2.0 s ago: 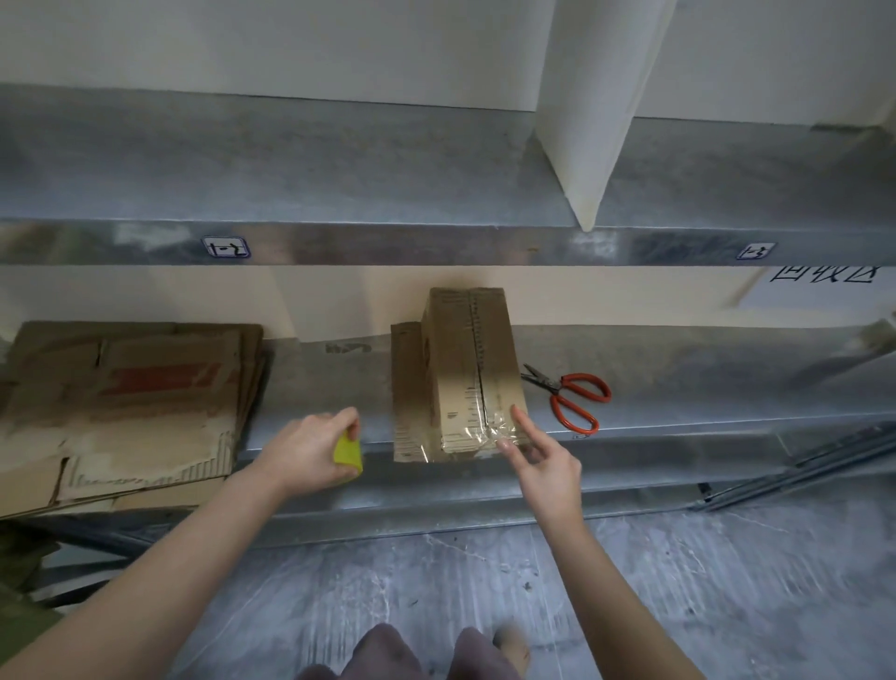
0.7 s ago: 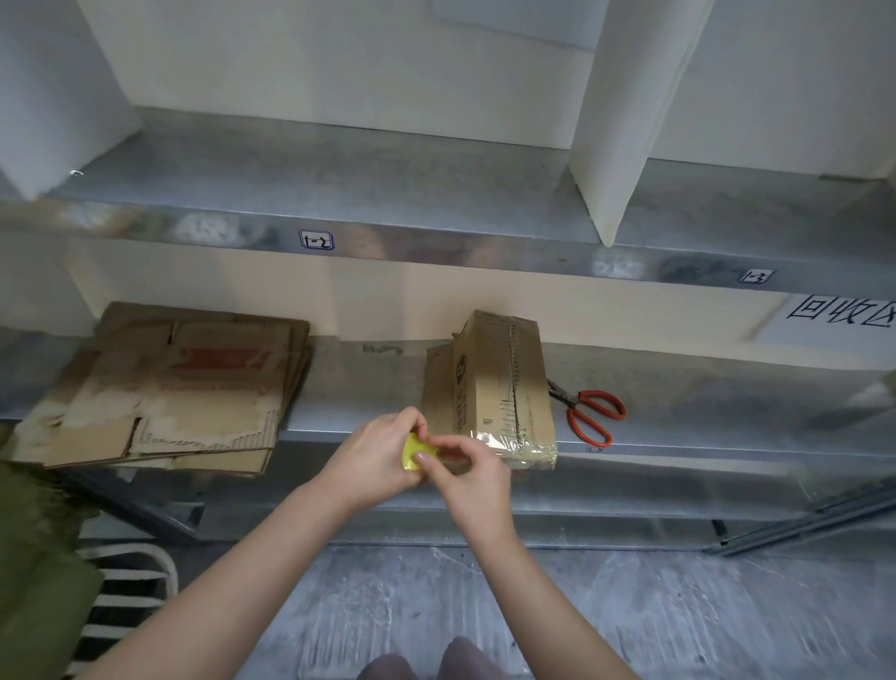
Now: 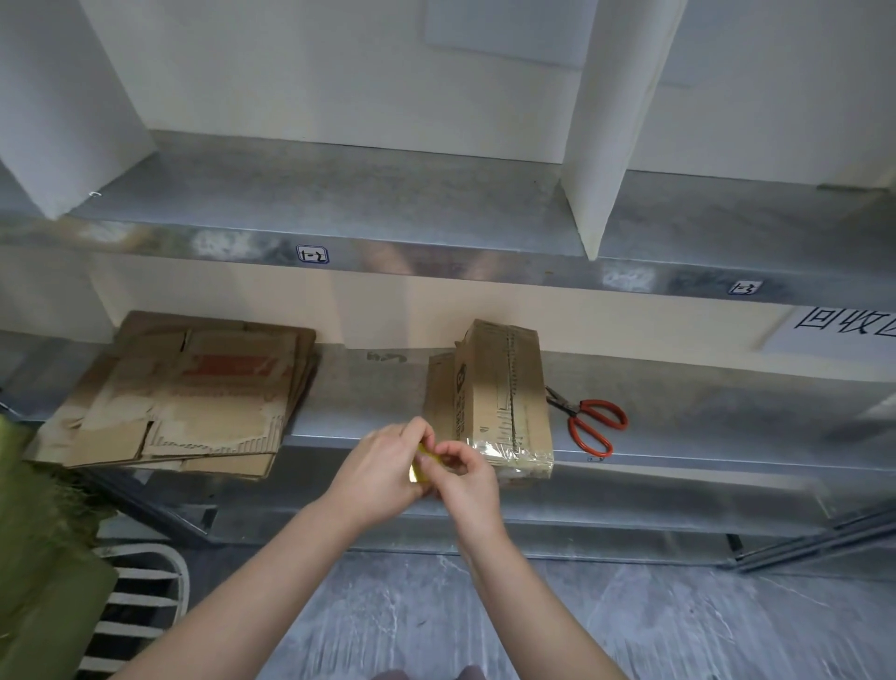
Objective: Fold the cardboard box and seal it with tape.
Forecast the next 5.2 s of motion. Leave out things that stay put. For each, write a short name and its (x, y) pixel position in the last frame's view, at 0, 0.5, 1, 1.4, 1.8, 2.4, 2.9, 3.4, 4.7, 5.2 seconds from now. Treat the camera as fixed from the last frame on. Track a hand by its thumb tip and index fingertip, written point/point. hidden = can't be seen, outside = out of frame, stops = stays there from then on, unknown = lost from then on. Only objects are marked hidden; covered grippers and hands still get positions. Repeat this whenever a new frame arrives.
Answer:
yellow tape roll: (423, 468) (427, 473) (427, 468) (424, 469) (413, 470) (406, 465) (400, 469) (377, 440) (333, 391) (331, 387)
left hand: (434, 482)/(428, 448) (443, 490)/(433, 457) (451, 489)/(435, 448) (436, 484)/(434, 448) (428, 488)/(415, 447) (422, 479)/(411, 443) (417, 484)/(403, 441) (396, 462)/(385, 423) (339, 427)/(359, 392) (348, 414)/(358, 387)
right hand: (413, 459)/(425, 452) (418, 464)/(425, 457) (425, 457)/(429, 451) (426, 453)/(430, 450) (419, 456)/(420, 457) (417, 460)/(418, 465) (425, 449)/(426, 449) (407, 437)/(408, 441) (378, 422)/(380, 428) (372, 417)/(389, 406)

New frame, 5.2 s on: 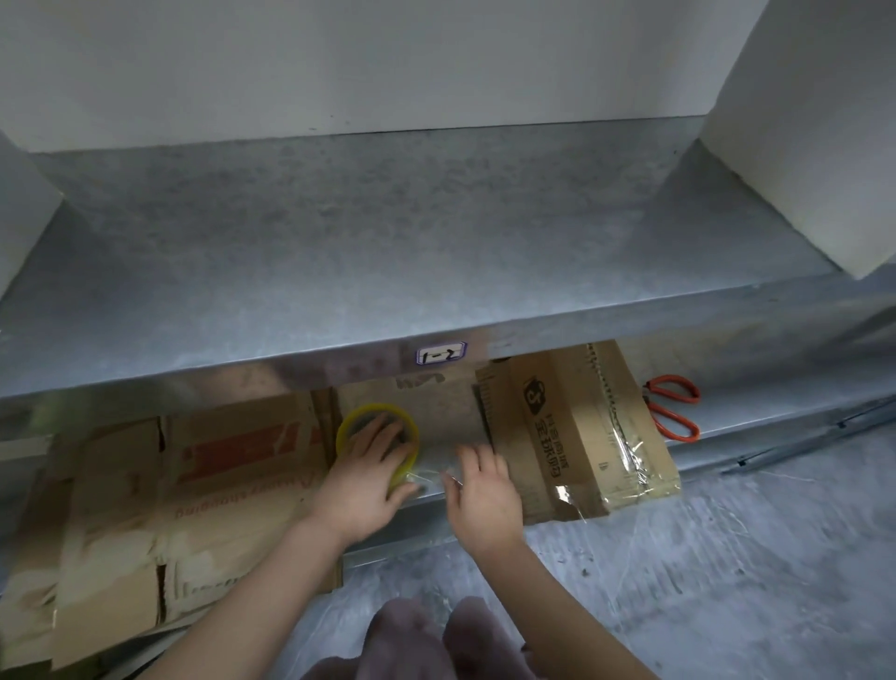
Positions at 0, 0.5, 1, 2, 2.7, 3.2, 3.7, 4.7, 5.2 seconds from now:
narrow brown cardboard box with black print: (581, 430) (581, 430) (581, 430) (589, 402) (600, 403) (584, 428) (671, 406) (666, 427) (588, 407)
left hand: (420, 479)/(414, 437) (578, 558)/(553, 488) (636, 534)/(585, 478) (588, 502)/(613, 444) (654, 474)/(595, 419) (621, 462)/(546, 422) (769, 431)/(651, 398) (709, 507)/(625, 412) (621, 505)/(573, 460)
right hand: (446, 471)/(456, 449) (621, 549)/(600, 498) (679, 507)/(662, 462) (665, 490)/(655, 455) (651, 464)/(644, 412) (622, 454)/(632, 422) (710, 462)/(740, 386) (754, 491)/(755, 393) (638, 509)/(653, 417)

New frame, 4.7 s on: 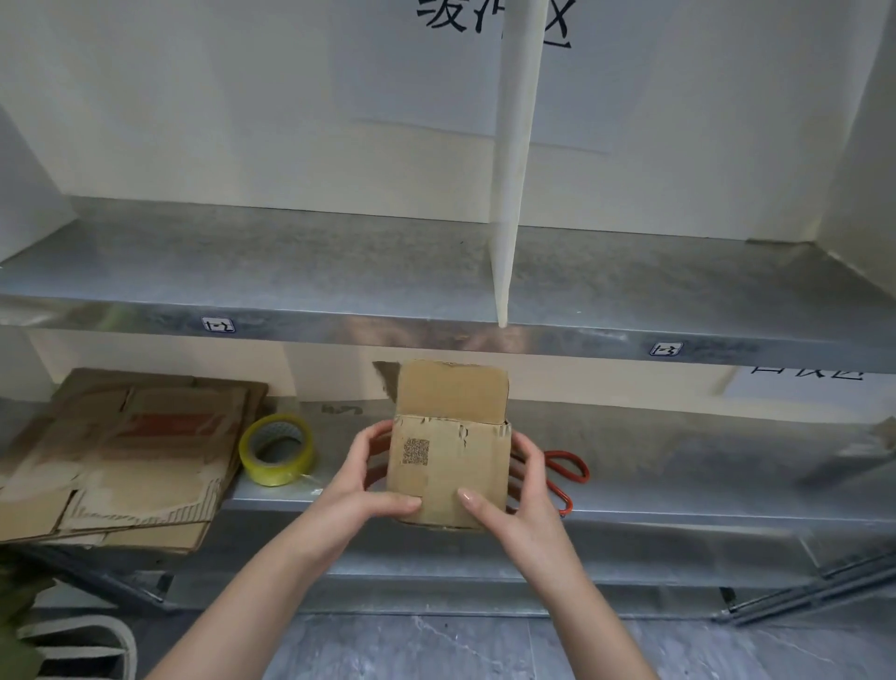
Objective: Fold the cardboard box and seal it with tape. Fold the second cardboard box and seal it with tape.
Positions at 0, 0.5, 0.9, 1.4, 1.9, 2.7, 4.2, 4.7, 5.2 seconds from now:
narrow brown cardboard box with black print: (449, 451) (443, 446) (475, 439) (786, 492) outside outside hidden hidden hidden
left hand: (425, 503)/(402, 424) (432, 531)/(408, 484) (418, 509)/(408, 447) (626, 517)/(619, 466) (860, 541)/(844, 486) outside (294, 562)/(285, 504) (66, 512)/(66, 469) (40, 473)/(37, 446)
right hand: (455, 493)/(503, 428) (437, 533)/(481, 460) (481, 509)/(519, 445) (761, 574)/(793, 505) outside outside (348, 555)/(351, 500) (174, 502)/(194, 460) (165, 476)/(222, 443)

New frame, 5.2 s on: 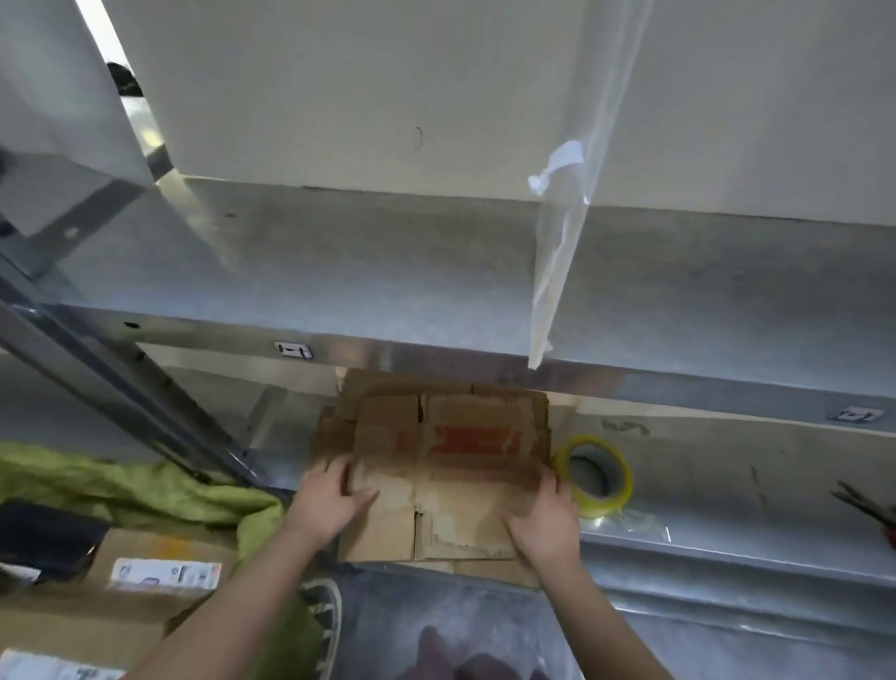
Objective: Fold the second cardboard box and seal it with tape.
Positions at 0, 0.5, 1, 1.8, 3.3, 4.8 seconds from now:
brown cardboard box with red print: (441, 474) (456, 468) (770, 528) outside (869, 528) (858, 517)
left hand: (376, 487)/(353, 451) (400, 486)/(375, 426) (753, 574)/(648, 471) outside/(895, 496) (831, 508)/(799, 459) (628, 535)/(616, 483)
right hand: (498, 503)/(538, 467) (528, 502)/(560, 455) (842, 577)/(879, 504) outside outside (683, 542)/(669, 499)

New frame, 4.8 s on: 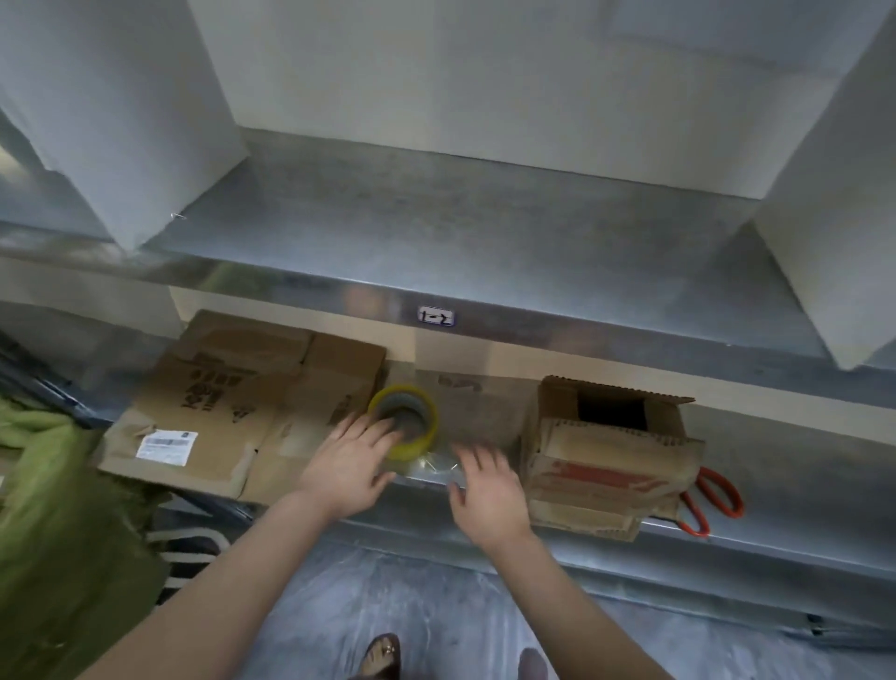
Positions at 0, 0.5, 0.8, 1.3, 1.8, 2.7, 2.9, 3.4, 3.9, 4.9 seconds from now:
yellow tape roll: (403, 422) (402, 422) (404, 428) (389, 421) (495, 422) (554, 414) (564, 420) (605, 406) (605, 418) (600, 414)
brown cardboard box with red print: (608, 456) (608, 456) (608, 456) (608, 456) (608, 456) (605, 469) (607, 472) (600, 471) (593, 469) (593, 468)
left hand: (399, 467)/(404, 423) (395, 459)/(397, 431) (392, 449)/(400, 431) (388, 430)/(393, 409) (506, 455)/(509, 395) (586, 444)/(564, 388) (595, 440)/(578, 387) (631, 429)/(631, 378) (626, 436)/(635, 394) (627, 439)/(627, 382)
right hand: (452, 477)/(456, 441) (456, 461)/(457, 462) (462, 472)/(456, 465) (452, 442)/(450, 436) (570, 434)/(578, 434) (670, 419)/(680, 432) (676, 431)/(694, 448) (691, 451)/(721, 457) (676, 456)/(680, 467) (641, 475)/(671, 422)

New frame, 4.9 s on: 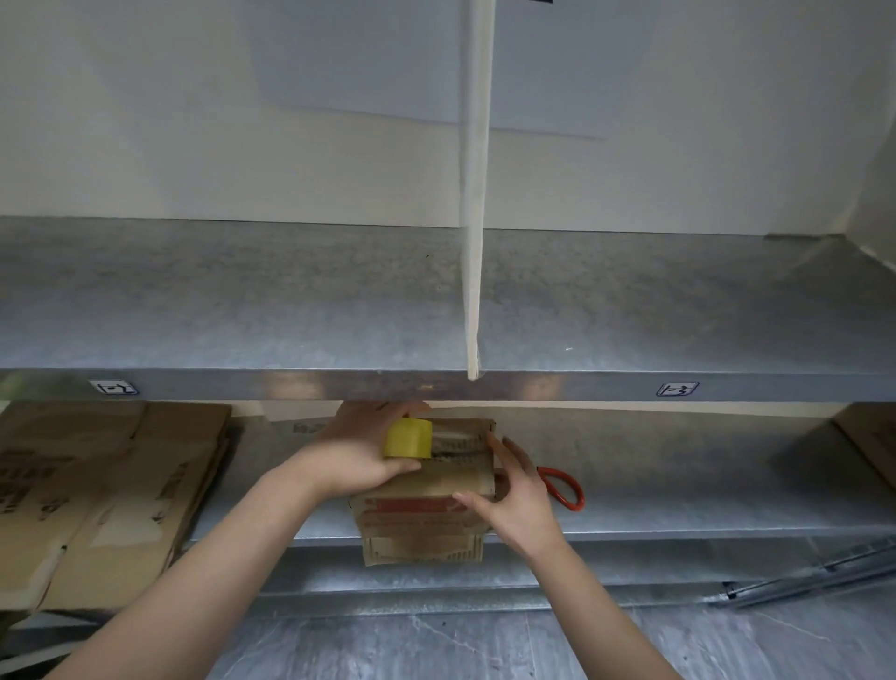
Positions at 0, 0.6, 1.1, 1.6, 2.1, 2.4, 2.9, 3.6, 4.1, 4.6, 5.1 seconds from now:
yellow tape roll: (407, 439) (342, 424) (298, 447) (288, 469) (289, 482) (297, 488) (292, 484) (283, 471) (275, 474) stops
red-handled scissors: (557, 487) (557, 487) (557, 487) (557, 487) (557, 487) (528, 485) (534, 486) (460, 511) (296, 566) (283, 555) (290, 546)
left hand: (422, 460)/(424, 404) (369, 441)/(357, 428) (317, 460)/(314, 424) (310, 486)/(304, 445) (317, 491)/(309, 450) (322, 498)/(309, 459) (317, 497)/(303, 456) (310, 480)/(297, 443) (301, 484)/(294, 443) stops
right hand: (456, 490)/(489, 431) (458, 472)/(482, 423) (454, 472)/(480, 423) (455, 472)/(478, 423) (470, 472)/(480, 429) (527, 500)/(531, 471) (551, 503)/(555, 486) (457, 530)/(477, 499) (273, 577)/(319, 564) (273, 547)/(287, 554) (286, 545)/(289, 552)

